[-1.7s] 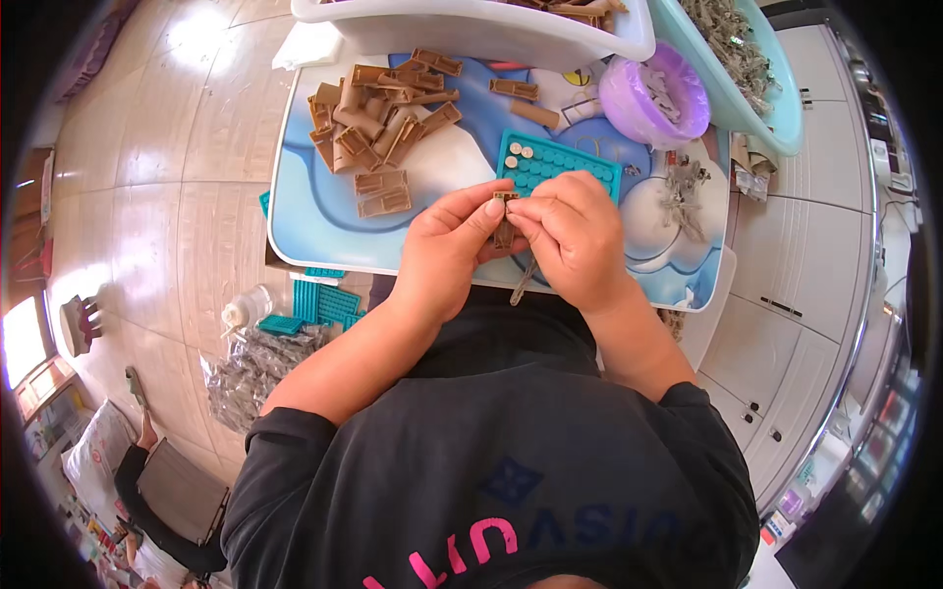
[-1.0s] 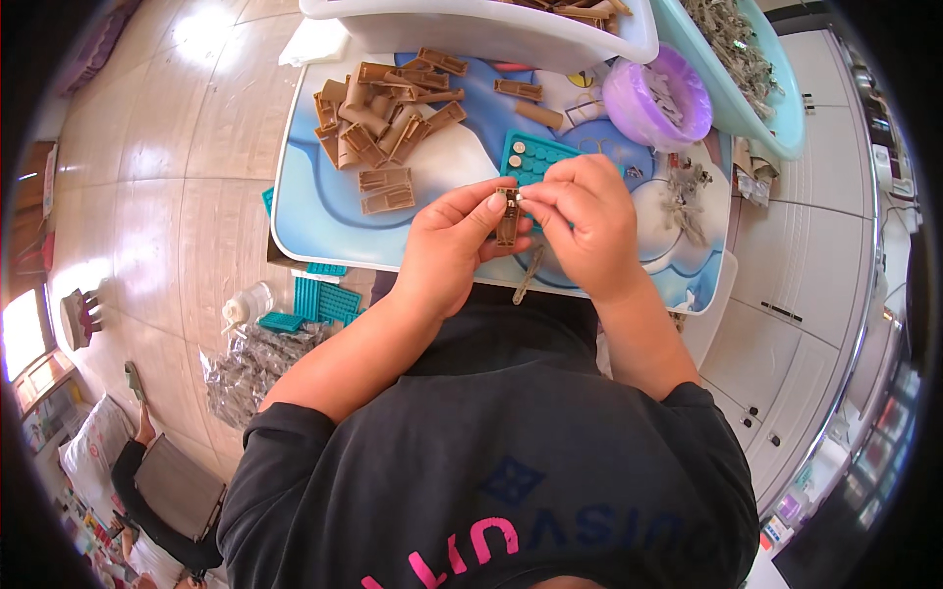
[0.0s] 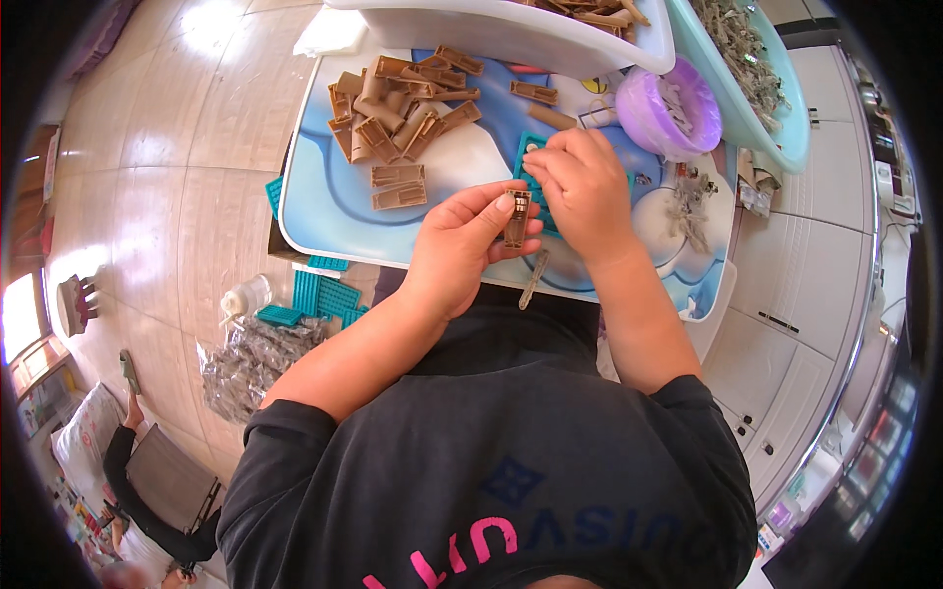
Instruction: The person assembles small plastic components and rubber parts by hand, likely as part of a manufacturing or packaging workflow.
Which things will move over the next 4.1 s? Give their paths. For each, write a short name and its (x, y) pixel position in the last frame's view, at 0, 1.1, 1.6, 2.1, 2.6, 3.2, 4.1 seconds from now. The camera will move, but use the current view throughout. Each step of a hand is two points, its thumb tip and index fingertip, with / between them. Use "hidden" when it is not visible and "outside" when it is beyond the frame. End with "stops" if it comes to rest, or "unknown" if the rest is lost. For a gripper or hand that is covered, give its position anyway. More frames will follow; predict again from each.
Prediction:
brown plastic battery housing half: hidden (509, 225) (473, 229) (474, 217) (493, 232) (518, 291) (532, 275)
brown plastic cover half: (458, 116) (458, 116) (458, 116) (503, 137) (559, 167) (543, 317) (556, 289)
bundled LED wire string: hidden (525, 288) (489, 297) (500, 283) (503, 313) (520, 352) (531, 342)
silver button battery: (526, 161) (509, 199) hidden hidden hidden hidden hidden
right hand: (535, 169)/(540, 163) (523, 206)/(530, 198) (548, 218)/(559, 194) (456, 132)/(467, 105) (537, 160)/(530, 143) (525, 318)/(540, 261) (534, 315)/(570, 250)

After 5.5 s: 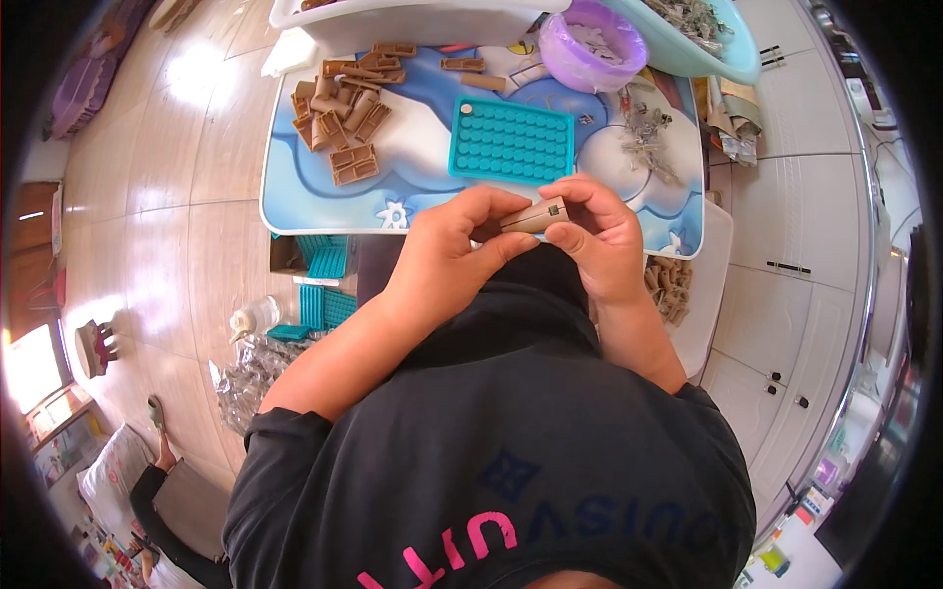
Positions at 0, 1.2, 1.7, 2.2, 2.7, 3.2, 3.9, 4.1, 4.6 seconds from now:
brown plastic battery housing half: (530, 224) (512, 221) (498, 209) (499, 208) (496, 204) (496, 217) stops
brown plastic cover half: (533, 215) (519, 211) (504, 203) (505, 202) (501, 199) (499, 212) stops
bundled LED wire string: hidden (473, 278) (475, 272) (491, 269) (489, 271) (481, 272) stops
small clear plastic pull tab: hidden hidden (600, 30) (615, 30) (524, 168) (520, 194) (516, 198) (519, 197) hidden
left hand: (526, 245)/(521, 197) (517, 205)/(531, 196) (494, 180)/(516, 180) (492, 181)/(517, 181) (489, 177)/(513, 182) (492, 181)/(508, 188) stops
right hand: (548, 233)/(547, 195) (580, 43)/(577, 41) (604, 23)/(603, 21) (627, 18)/(617, 22) (543, 186)/(529, 165) (535, 203)/(535, 188) (530, 200)/(529, 188) (530, 203)/(529, 188) (527, 209)/(532, 198)

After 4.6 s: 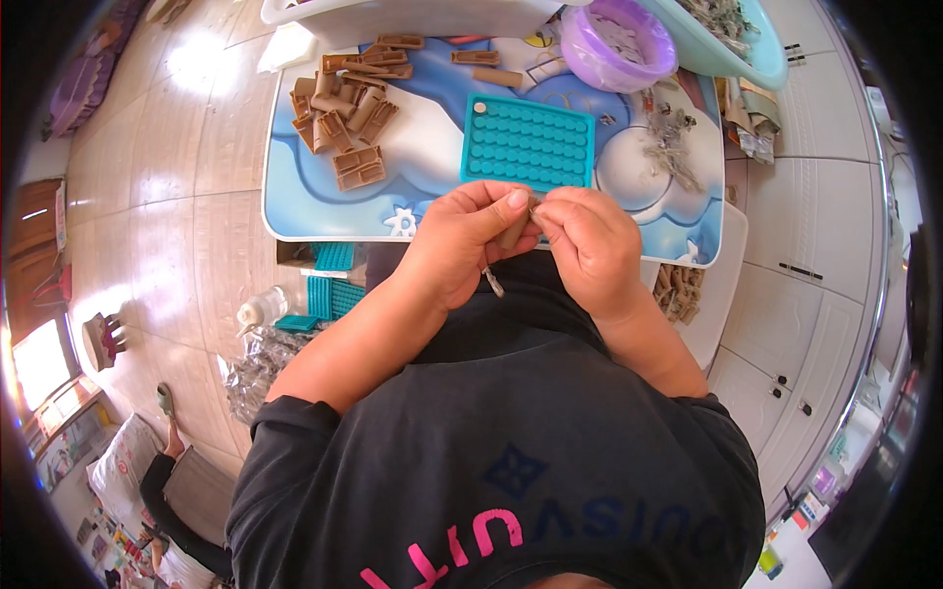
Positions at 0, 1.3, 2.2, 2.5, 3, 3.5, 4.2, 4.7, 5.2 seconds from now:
brown plastic battery housing half: (513, 224) (678, 264) hidden hidden hidden hidden hidden hidden hidden
brown plastic cover half: (517, 225) (678, 261) hidden hidden hidden hidden hidden hidden hidden
bundled LED wire string: (494, 281) (596, 302) hidden hidden hidden hidden hidden hidden hidden
brown plastic battery housing half: (361, 175) hidden (356, 164) (368, 170) (472, 200) (490, 217) (507, 231) (519, 241) (519, 240)
bundled LED wire string: hidden hidden hidden hidden hidden (683, 175) (538, 285) (531, 280) (503, 306)
left hand: (515, 187)/(531, 200) (407, 163)/(391, 152) (373, 149)/(373, 139) (388, 155)/(389, 147) (500, 193)/(505, 182) (517, 216)/(520, 211) (536, 195)/(548, 217) (554, 244)/(552, 244) (556, 240)/(554, 236)
right hand: (543, 219)/(549, 210) (698, 269)/(685, 239) (647, 116)/(651, 95) (750, 116)/(756, 109) (730, 138)/(741, 123) (699, 188)/(704, 183) (608, 263)/(624, 214) (583, 251)/(585, 217) (577, 237)/(582, 226)

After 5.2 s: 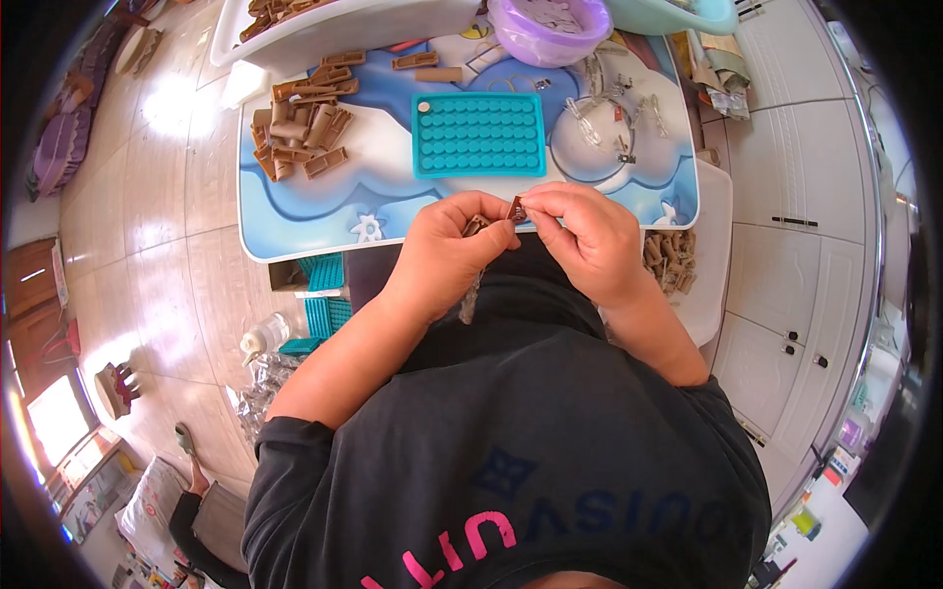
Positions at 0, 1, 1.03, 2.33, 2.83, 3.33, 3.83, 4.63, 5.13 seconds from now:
silver button battery: (423, 106) (423, 106) (423, 106) (423, 106) (423, 106) (423, 106) (423, 106) (403, 157) (388, 151)
brown plastic battery housing half: (476, 227) (459, 203) (457, 202) (470, 193) (466, 193) (462, 199) (414, 178) (406, 174) (394, 167)
bundled LED wire string: (471, 294) (517, 250) (513, 259) (472, 267) (479, 278) (480, 260) (442, 230) (434, 223) (427, 213)
teal plastic battery tray: (477, 135) (477, 135) (477, 135) (477, 135) (477, 135) (477, 135) (477, 135) (475, 133) (472, 106)
left hand: (514, 221)/(514, 219) (449, 169)/(477, 169) (448, 168)/(476, 166) (452, 171)/(454, 164) (448, 172)/(449, 164) (443, 177)/(451, 167) (398, 161)/(407, 148) (384, 156)/(402, 141) (370, 154)/(387, 138)
right hand: (535, 215)/(536, 202) (536, 193)/(543, 185) (535, 192)/(542, 184) (474, 236)/(490, 211) (477, 235)/(478, 217) (475, 218)/(472, 197) (442, 117)/(441, 105) (474, 176)/(481, 160) (511, 132)/(524, 124)

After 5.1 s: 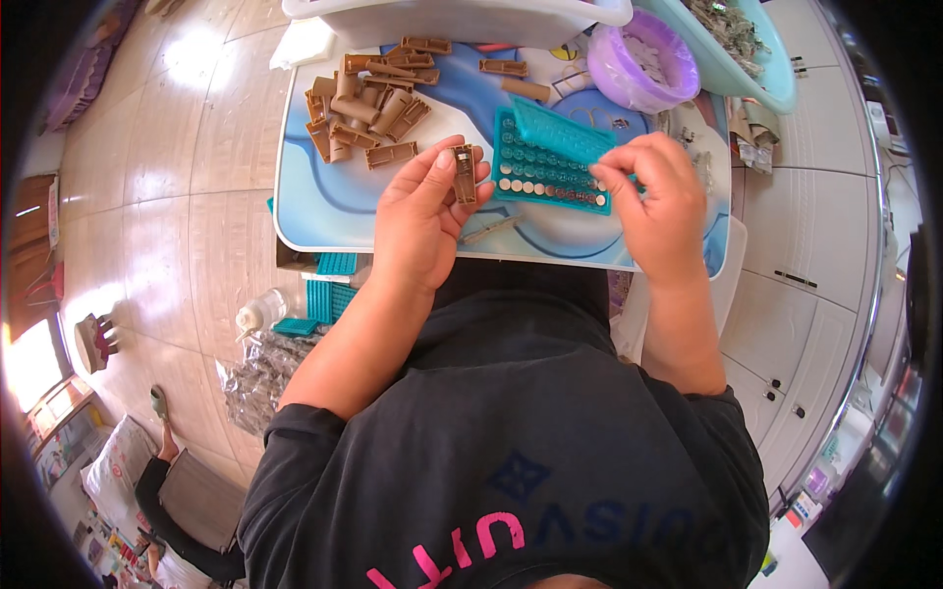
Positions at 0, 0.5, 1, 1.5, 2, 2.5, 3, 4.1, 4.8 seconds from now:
silver button battery: (464, 156) (469, 160) (479, 168) (505, 187) hidden hidden hidden hidden hidden
brown plastic battery housing half: (464, 174) (470, 178) (478, 186) (501, 202) (502, 204) (498, 198) (501, 199) (486, 209) (487, 209)
bundled LED wire string: (491, 228) (509, 229) (499, 242) (510, 260) (507, 263) (509, 258) (511, 261) (500, 268) (501, 267)
teal plastic battery tray: (566, 135) (181, 268) (225, 340) stops
silver button battery: hidden hidden hidden (560, 191) (504, 181) (502, 181) (506, 182) hidden hidden
silver button battery: hidden hidden hidden hidden hidden (592, 198) (590, 199) (497, 183) hidden
left hand: (444, 155)/(461, 140) (444, 153)/(466, 144) (462, 163)/(475, 151) (486, 177)/(501, 167) (490, 180)/(504, 170) (485, 175)/(499, 166) (486, 177)/(500, 166) (483, 180)/(496, 178) (482, 177)/(495, 177)
right hand: (598, 172)/(614, 168) (330, 284)/(295, 263) (606, 195)/(609, 183) (568, 195)/(582, 190) (513, 193)/(525, 187) (611, 185)/(615, 173) (595, 204)/(605, 198) (517, 183)/(515, 168) (514, 102)/(518, 91)

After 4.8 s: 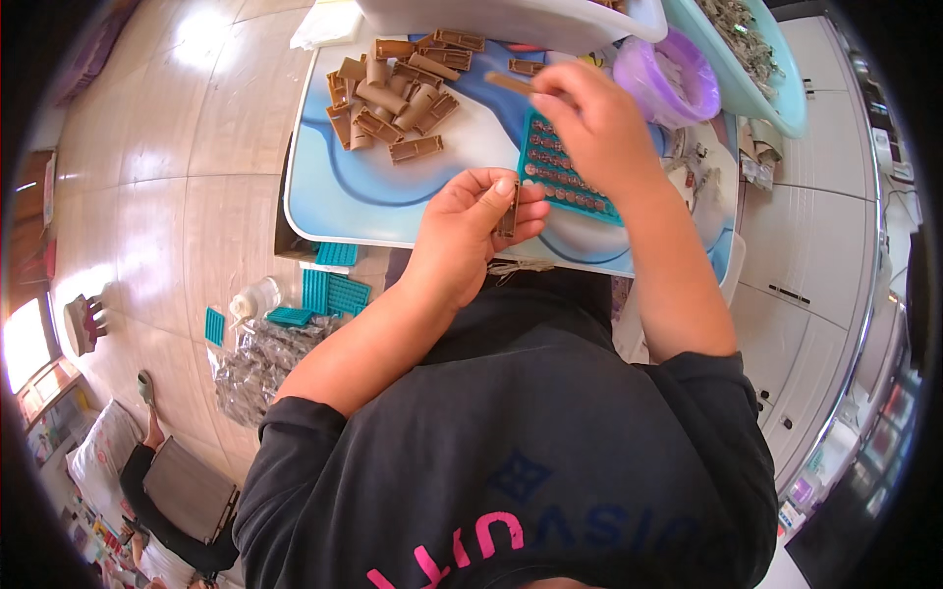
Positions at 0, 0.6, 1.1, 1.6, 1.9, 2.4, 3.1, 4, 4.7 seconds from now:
brown plastic battery housing half: (508, 209) (545, 238) (544, 243) (556, 248) (551, 245) (559, 252) (557, 251) (577, 261) (582, 245)
bundled LED wire string: (519, 268) (546, 299) (543, 295) (551, 291) (547, 293) (548, 304) (545, 305) hidden hidden
brown plastic cover half: (511, 82) (651, 245) (663, 250) (663, 250) (663, 250) (593, 255) (569, 256) (583, 257) (593, 242)
left hand: (506, 177)/(518, 177) (550, 204)/(560, 202) (553, 206)/(555, 210) (564, 214)/(563, 209) (561, 214)/(567, 212) (546, 199)/(577, 218) (553, 207)/(583, 218) (585, 270)/(582, 212) (574, 244)/(580, 226)
right hand: (544, 103)/(548, 93) (652, 218)/(651, 208) (646, 249)/(657, 236) (560, 274)/(577, 254) (647, 256)/(673, 219) (583, 282)/(615, 222) (557, 286)/(585, 232) (595, 266)/(603, 229) (603, 239)/(602, 213)

